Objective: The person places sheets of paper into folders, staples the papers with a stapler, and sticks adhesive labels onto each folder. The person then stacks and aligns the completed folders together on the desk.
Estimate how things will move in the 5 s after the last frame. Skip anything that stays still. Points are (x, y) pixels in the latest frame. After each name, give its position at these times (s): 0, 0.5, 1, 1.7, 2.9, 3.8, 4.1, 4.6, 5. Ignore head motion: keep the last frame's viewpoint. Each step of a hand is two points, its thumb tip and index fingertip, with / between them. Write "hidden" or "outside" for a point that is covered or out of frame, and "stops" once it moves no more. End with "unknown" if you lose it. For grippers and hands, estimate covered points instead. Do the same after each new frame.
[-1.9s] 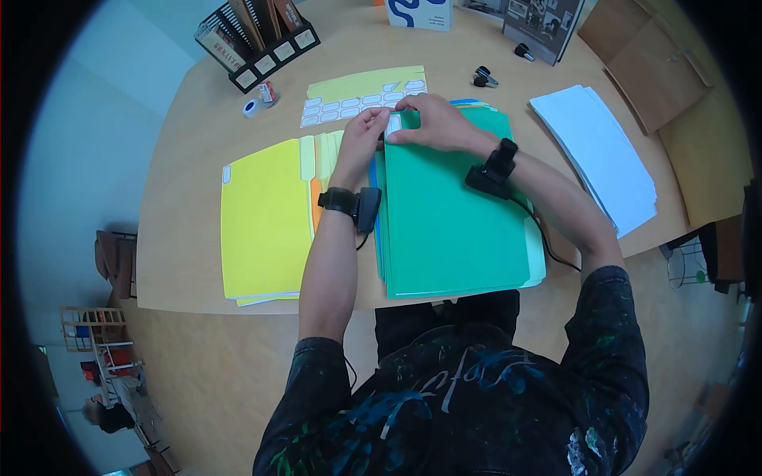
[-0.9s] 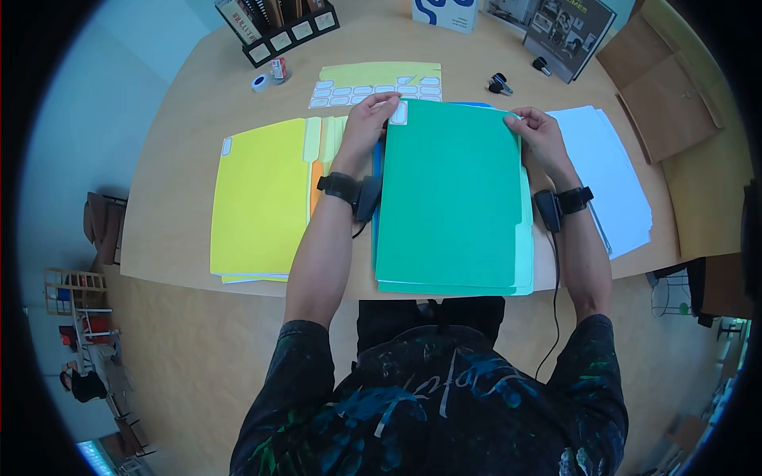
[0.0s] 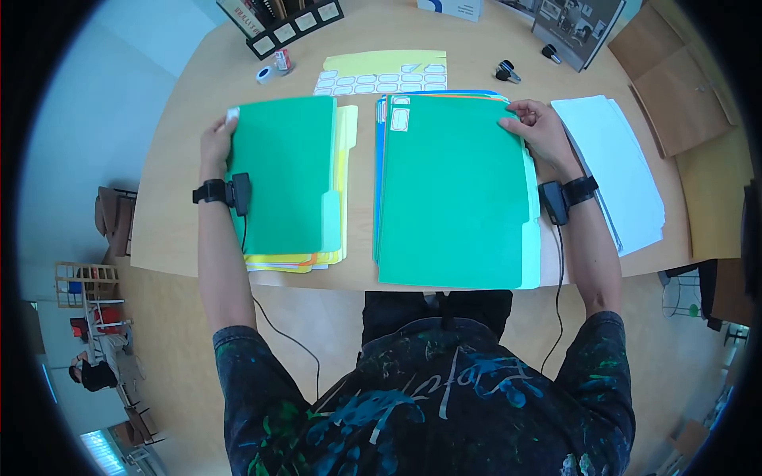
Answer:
green file folder: (283, 175) (233, 204) stops
green file folder: (456, 194) (456, 194) (455, 195) (458, 180) (392, 192) (395, 197) stops
white paper sheet: (613, 170) (613, 170) (613, 170) (613, 170) (613, 170) (618, 167) (566, 92) (456, 179) (461, 191)
left hand: (234, 115)/(232, 116) (299, 98)/(292, 97) (399, 121)/(380, 111) (389, 94)/(388, 87) (365, 90)/(378, 92) (348, 119)/(363, 123) (344, 133)/(358, 137) (346, 156)/(356, 160) (345, 184)/(349, 186)
right hand: (504, 121)/(509, 111) (502, 124)/(512, 114) (509, 118)/(515, 118) (519, 107)/(513, 106) (539, 109)/(538, 116) (583, 110)/(589, 107) (560, 106)/(558, 95) (502, 232)/(489, 223) (491, 206)/(479, 151)

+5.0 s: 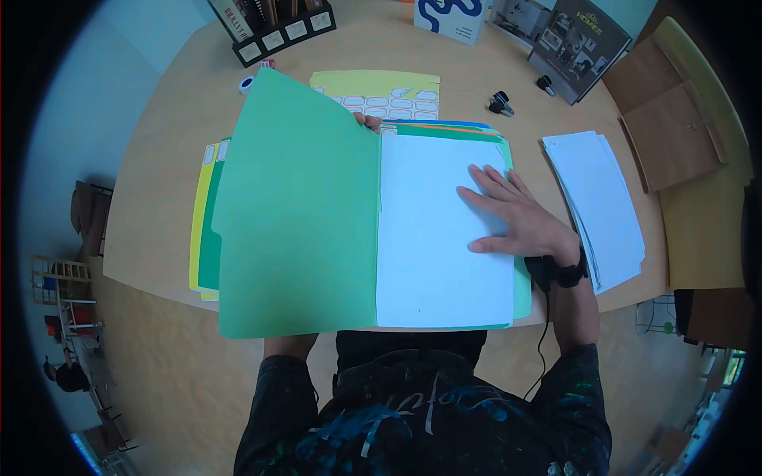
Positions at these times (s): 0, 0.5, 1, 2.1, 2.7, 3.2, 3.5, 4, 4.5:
green file folder: (369, 230) (369, 228) (369, 226) (370, 226) (369, 227) (369, 230) (439, 226) (450, 231) (447, 226)
white paper sheet: (444, 231) (444, 233) (444, 233) (444, 233) (444, 233) (443, 234) (503, 281) hidden hidden
small black stapler: (501, 105) (501, 105) (501, 105) (458, 88) (509, 105) stops
left hand: (324, 217)/(328, 217) (329, 249)/(326, 246) (331, 275)/(324, 267) (315, 293)/(306, 280) (361, 275)/(354, 260) (393, 193)/(389, 182) (399, 132)/(389, 115) (405, 146)/(397, 129) (398, 149)/(393, 128)
right hand: (475, 249)/(466, 190) (479, 239)/(471, 178) (497, 106)/(512, 91) (441, 105)/(452, 84) (498, 109)/(515, 96) (486, 205)/(476, 174) (491, 203)/(483, 175) (518, 138)/(516, 134) (424, 115)/(425, 100)

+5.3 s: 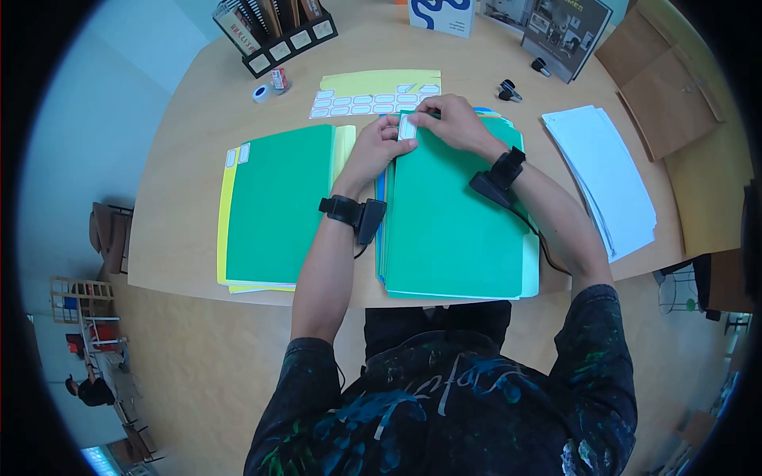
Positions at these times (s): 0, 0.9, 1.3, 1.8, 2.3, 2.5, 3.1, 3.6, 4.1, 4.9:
green file folder: (457, 212) (344, 127) (278, 205) stops
green file folder: hidden (467, 207) (467, 207) (467, 207) (464, 190) (469, 184) (467, 194) (473, 194) (474, 198) (405, 204)
left hand: (417, 143)/(410, 124) (248, 84)/(252, 77) (228, 160)/(222, 158) (391, 122)/(371, 118) (389, 123)/(375, 114) (389, 113)/(388, 110) (408, 120)/(406, 109) (411, 124)/(413, 115) (413, 129)/(413, 121) (341, 112)/(355, 108)
right hand: (415, 118)/(423, 117) (509, 126)/(506, 122) (502, 132)/(506, 123) (495, 138)/(507, 125) (505, 133)/(507, 127) (509, 127)/(509, 122) (512, 136)/(512, 146) (514, 135)/(514, 146) (513, 138)/(513, 148) (558, 138)/(565, 134)

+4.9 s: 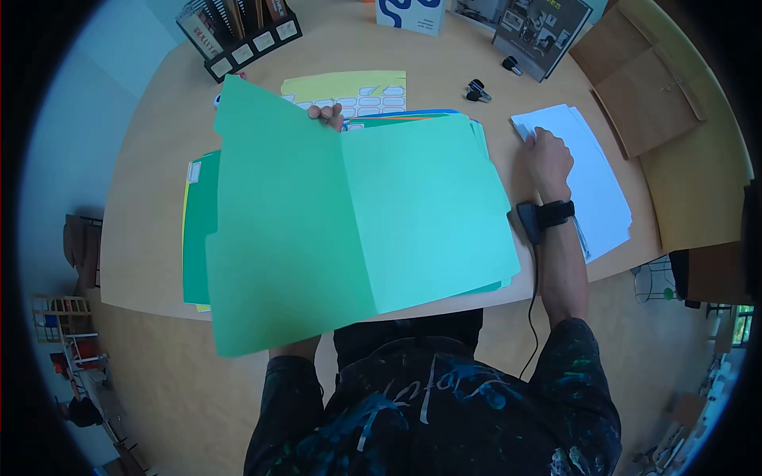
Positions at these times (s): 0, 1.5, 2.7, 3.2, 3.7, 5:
green file folder: (360, 224) (353, 216) (341, 217) (337, 218) (330, 222) (349, 216)
white paper sheet: (580, 181) (436, 213) (430, 208) stops
small black stapler: (477, 92) (477, 92) (477, 92) (422, 87) (443, 79) (480, 89)
left hand: (299, 119)/(314, 114) (279, 136)/(292, 131) (295, 124)/(310, 118) (301, 124)/(317, 117) (308, 105)/(326, 98) (351, 22)/(361, 27)
right hand: (529, 139)/(536, 134) (458, 205)/(440, 163) (481, 96)/(494, 82) (413, 100)/(418, 87) (426, 90)/(439, 77) (458, 193)/(447, 157)

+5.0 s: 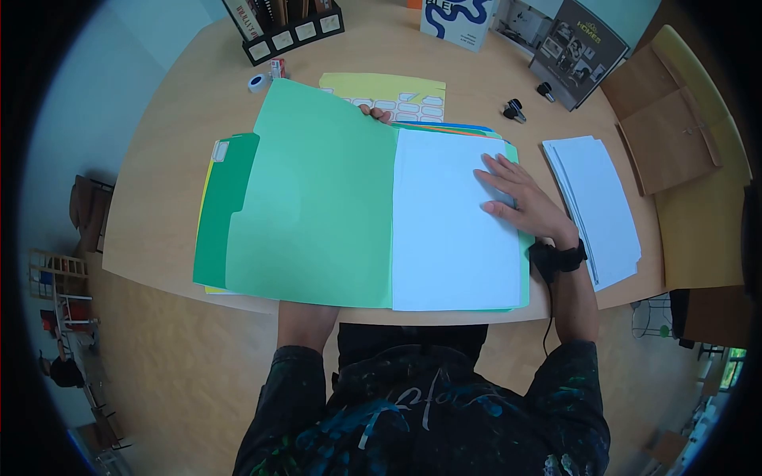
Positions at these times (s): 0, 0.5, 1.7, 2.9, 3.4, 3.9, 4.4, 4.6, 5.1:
green file folder: (387, 218) (388, 219) (458, 226) (453, 225) (453, 214) (286, 181) (276, 212) stops
left hand: (401, 26)/(409, 33) (404, 119)/(404, 118) (416, 149)/(409, 125) (413, 144)/(412, 133) (410, 132)/(406, 108) (201, 126)/(197, 116) (244, 123)/(236, 120) (381, 125)/(366, 121) (392, 125)/(391, 113)
right hand: (487, 209)/(480, 173) (488, 210)/(482, 174) (471, 110)/(469, 101) (476, 133)/(478, 128) (520, 139)/(507, 146) (502, 154)/(502, 145) (498, 158)/(502, 144) (497, 157)/(502, 143) (505, 147)/(507, 139)

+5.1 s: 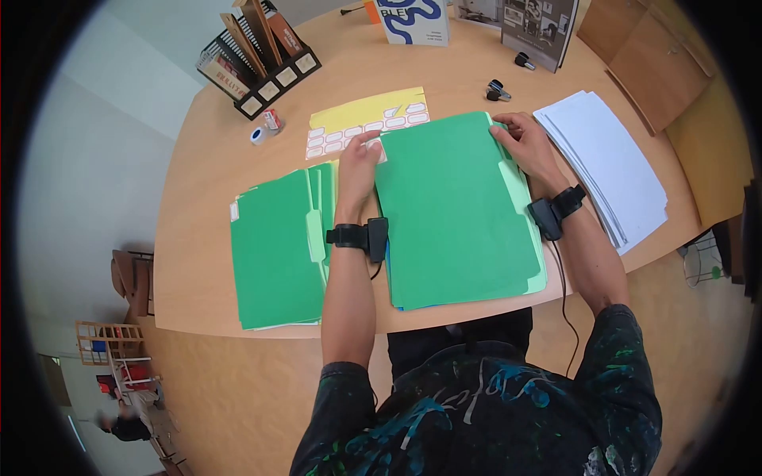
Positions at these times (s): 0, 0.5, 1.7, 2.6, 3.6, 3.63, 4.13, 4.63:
green file folder: (458, 212) (459, 214) (402, 234) (404, 232) (399, 232) stops
white paper sheet: (607, 167) (607, 167) (607, 167) (531, 102) (460, 218) stops
left hand: (381, 143)/(379, 133) (384, 140)/(375, 133) (345, 141)/(357, 137) (322, 158)/(336, 152) (324, 158)/(340, 150) (324, 158)/(341, 150) (332, 152)/(350, 144) (330, 151)/(349, 143)
right hand: (494, 131)/(495, 123) (497, 129)/(495, 128) (528, 117)/(533, 119) (534, 114)/(533, 107) (484, 229)/(463, 178) (484, 229)/(463, 178) (488, 147)/(487, 113) (473, 93)/(488, 84)

